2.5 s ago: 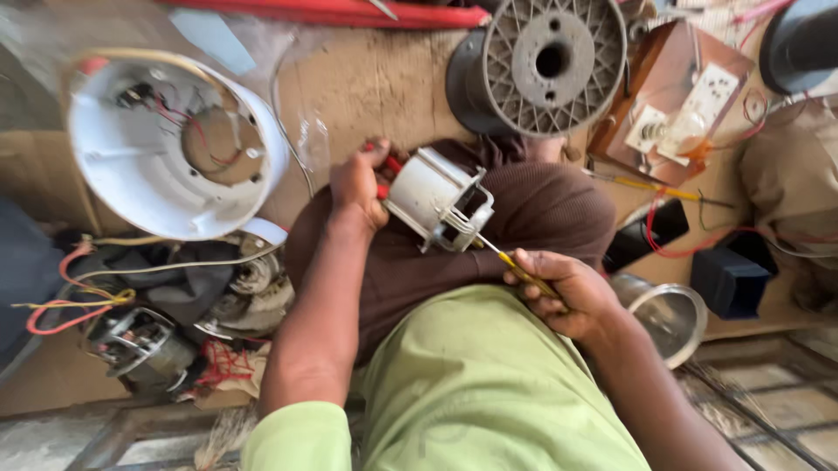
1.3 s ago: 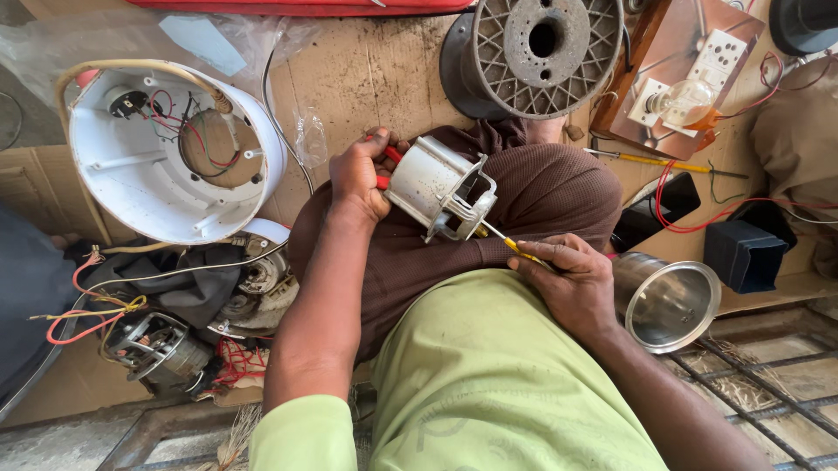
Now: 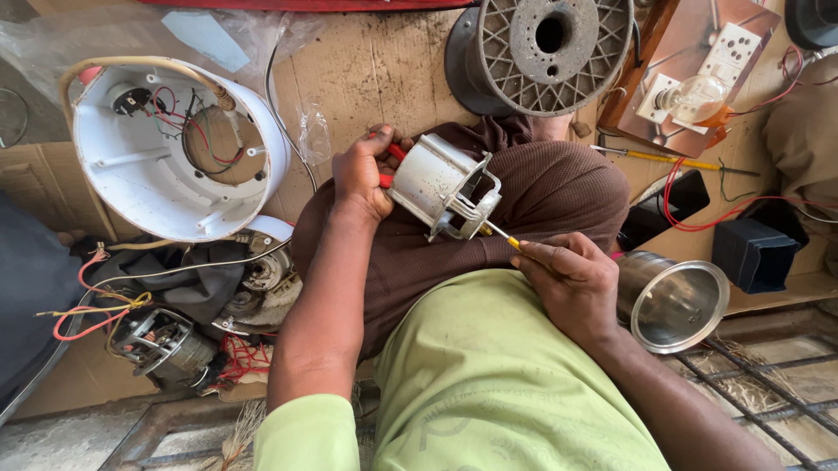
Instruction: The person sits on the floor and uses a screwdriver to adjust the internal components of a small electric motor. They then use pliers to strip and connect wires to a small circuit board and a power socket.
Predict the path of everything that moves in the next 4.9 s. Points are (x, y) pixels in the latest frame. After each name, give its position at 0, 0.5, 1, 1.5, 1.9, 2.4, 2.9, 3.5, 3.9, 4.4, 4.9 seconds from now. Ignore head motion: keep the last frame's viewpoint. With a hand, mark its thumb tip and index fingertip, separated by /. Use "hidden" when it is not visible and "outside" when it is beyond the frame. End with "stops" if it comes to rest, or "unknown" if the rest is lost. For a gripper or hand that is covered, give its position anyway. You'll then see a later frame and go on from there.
red-handled pliers: (390, 166) (385, 167) (391, 161) (383, 165) (385, 154) (383, 151) (384, 163) (385, 158) (388, 158) (383, 146) (387, 156)
left hand: (385, 128)/(391, 130) (382, 128)/(383, 129) (389, 123)/(394, 127) (381, 130)/(385, 133) (385, 116)/(389, 122) (378, 114)/(381, 113) (382, 126)/(385, 127) (385, 119)/(389, 119) (390, 121)/(394, 123) (383, 109)/(385, 111) (389, 123)/(391, 123)
right hand: (519, 265)/(526, 243) (514, 258)/(522, 242) (516, 257)/(518, 238) (517, 250)/(513, 240) (521, 232)/(515, 238) (516, 247)/(523, 232) (507, 262)/(513, 246) (512, 252)/(518, 236) (519, 251)/(517, 250) (512, 234)/(505, 238) (511, 252)/(516, 233)

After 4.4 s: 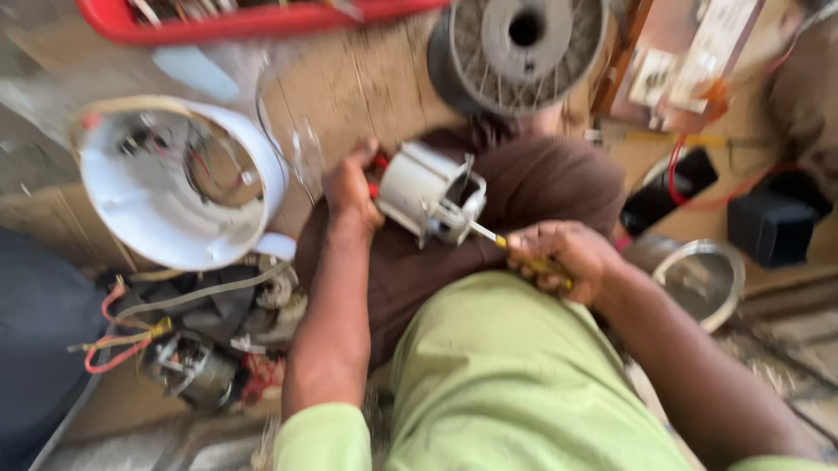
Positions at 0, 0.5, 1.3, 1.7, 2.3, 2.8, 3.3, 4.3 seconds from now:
silver motor housing: (431, 194) (435, 201) (435, 206) (436, 211) (463, 231) (460, 231) (464, 231) (476, 230)
red-handled pliers: (377, 177) (383, 185) (384, 191) (384, 195) (410, 212) (408, 214) (411, 215) (421, 214)
short yellow screwdriver: (513, 249) (512, 247) (512, 252) (523, 265) (546, 279) (532, 272) (535, 276) (555, 281)
left hand: (371, 143)/(374, 144) (380, 154)/(381, 154) (382, 159)/(383, 160) (384, 164)/(386, 165) (407, 175)/(411, 184) (406, 182)/(408, 184) (407, 179)/(412, 185) (413, 183)/(416, 183)
right hand: (513, 242)/(508, 246) (512, 262)/(514, 243) (516, 268)/(517, 254) (523, 262)/(521, 259) (559, 298)/(550, 277) (545, 295)/(534, 272) (548, 300)/(536, 278) (566, 297)/(568, 281)

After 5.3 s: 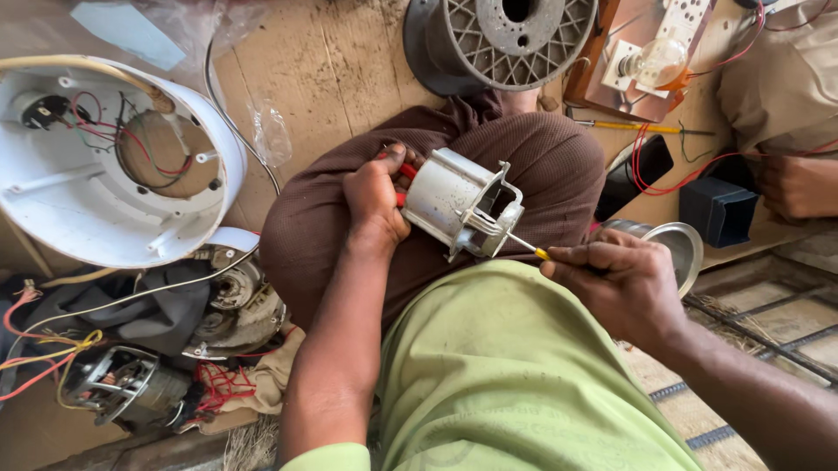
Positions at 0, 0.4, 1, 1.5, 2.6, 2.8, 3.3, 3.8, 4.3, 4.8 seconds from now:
silver motor housing: (461, 204) (457, 190) (455, 195) (453, 197) (448, 201) (449, 202) (448, 190) (439, 198) stops
red-handled pliers: (403, 184) (401, 169) (400, 173) (398, 175) (394, 180) (392, 182) (392, 167) (383, 176) stops
short yellow screwdriver: (545, 256) (534, 250) (542, 261) (535, 252) (535, 255) (535, 258) (529, 253) (522, 246) (524, 245) (517, 247)
left hand: (399, 147)/(406, 151) (399, 130)/(406, 137) (395, 134)/(403, 139) (399, 139)/(404, 147) (393, 145)/(399, 153) (392, 147)/(398, 152) (395, 127)/(398, 134) (384, 141)/(387, 144) (389, 133)/(392, 141) (383, 138)/(387, 142)
right hand: (548, 268)/(554, 247) (541, 255)/(536, 254) (548, 255)/(546, 261) (538, 272)/(539, 253) (535, 269)/(545, 251) (535, 268)/(542, 254) (524, 272)/(528, 252) (524, 259)/(532, 242) (524, 261)/(525, 237) (530, 254)/(531, 253)

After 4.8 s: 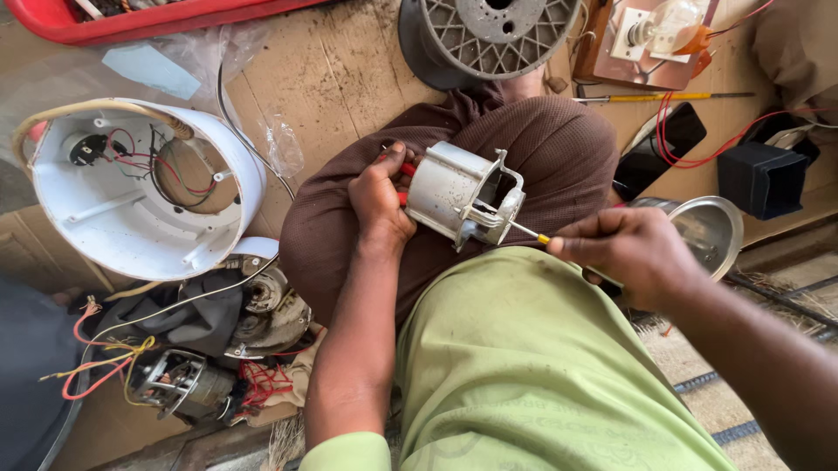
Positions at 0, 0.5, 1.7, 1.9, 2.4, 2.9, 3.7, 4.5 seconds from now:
silver motor housing: (463, 194) (460, 194) (456, 194) (455, 194) (456, 196) (447, 194) (429, 184) (399, 190)
red-handled pliers: (405, 183) (402, 181) (399, 181) (397, 180) (400, 178) (391, 182) (377, 165) (341, 177)
short yellow screwdriver: (549, 242) (553, 238) (545, 229) (543, 232) (547, 243) (533, 235) (729, 180) hidden
left hand: (398, 147)/(403, 150) (399, 144)/(403, 150) (395, 142)/(400, 150) (395, 142)/(400, 149) (397, 139)/(402, 143) (386, 143)/(391, 148) (377, 125)/(383, 132) (340, 136)/(350, 143)
right hand: (563, 248)/(564, 246) (560, 253)/(565, 234) (547, 245)/(552, 232) (546, 245)/(548, 232) (544, 237)/(547, 240) (541, 250)/(543, 235) (753, 153)/(722, 162) (645, 213)/(659, 219)

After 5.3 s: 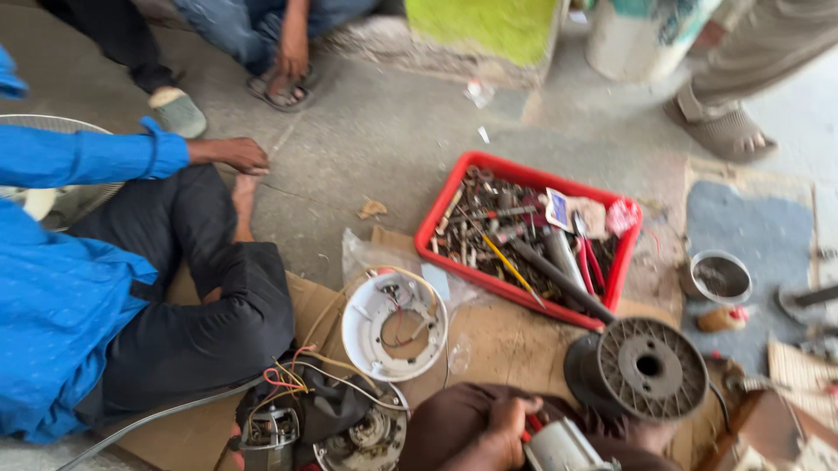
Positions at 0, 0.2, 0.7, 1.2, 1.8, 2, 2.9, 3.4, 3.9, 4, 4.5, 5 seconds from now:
silver motor housing: (566, 449) hidden hidden hidden (531, 430) (521, 428) (525, 468) (523, 469) (525, 467) (527, 468) outside outside
red-handled pliers: (530, 428) hidden hidden hidden (483, 400) (471, 395) (476, 418) (478, 418) (480, 417) (481, 417) (488, 422) (505, 417)
left hand: (539, 402)/(541, 405) (531, 400)/(533, 403) (525, 388)/(527, 392) (521, 376)/(525, 380) (491, 368)/(496, 373) (481, 368)/(485, 375) (497, 397)/(501, 404) (496, 395)/(500, 404) (499, 393)/(500, 403) (500, 393)/(501, 402) (502, 396)/(505, 404) (519, 399)/(516, 402)
right hand: (602, 398)/(595, 394) (593, 366)/(575, 354) (618, 169)/(531, 107) (637, 367)/(637, 364) (635, 450)/(635, 450) outside outside outside outside outside outside outside

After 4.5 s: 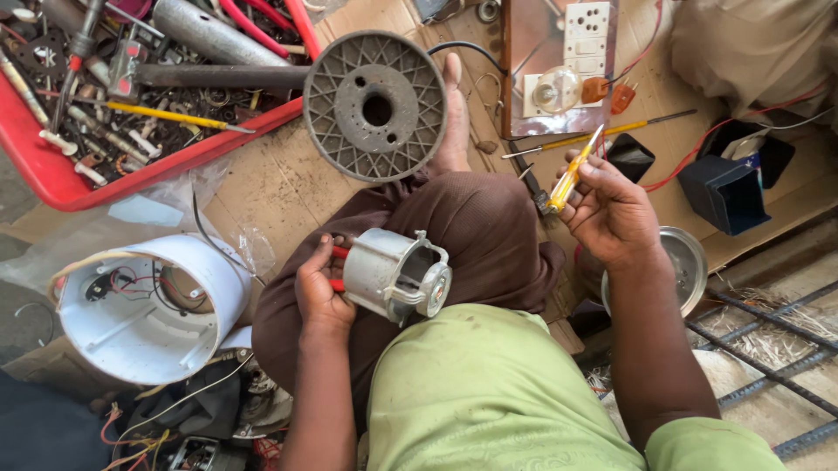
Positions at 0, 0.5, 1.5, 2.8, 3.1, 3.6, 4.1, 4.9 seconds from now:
red-handled pliers: (338, 268) (343, 255) (337, 293) (337, 285) stops
short yellow screwdriver: (572, 174) (557, 167) (525, 153) (287, 293) (275, 289) (261, 313) (238, 348) (216, 366)
short yellow screwdriver: (535, 172) (535, 172) (535, 172) (535, 172) (535, 172) (548, 153) (465, 229) outside
left hand: (324, 238)/(335, 241) (334, 232)/(337, 233) (336, 255)/(334, 248) (240, 267)/(269, 256) (240, 278)/(258, 266) (216, 310)/(229, 298) (163, 332)/(190, 332) (93, 382)/(153, 395)
right hand: (590, 168)/(576, 154) (523, 202)/(524, 202) (546, 178)/(537, 153) (547, 219)/(540, 225) (559, 144)/(561, 139) (577, 122)/(571, 112) (625, 119)/(614, 102) (330, 364)/(310, 343)

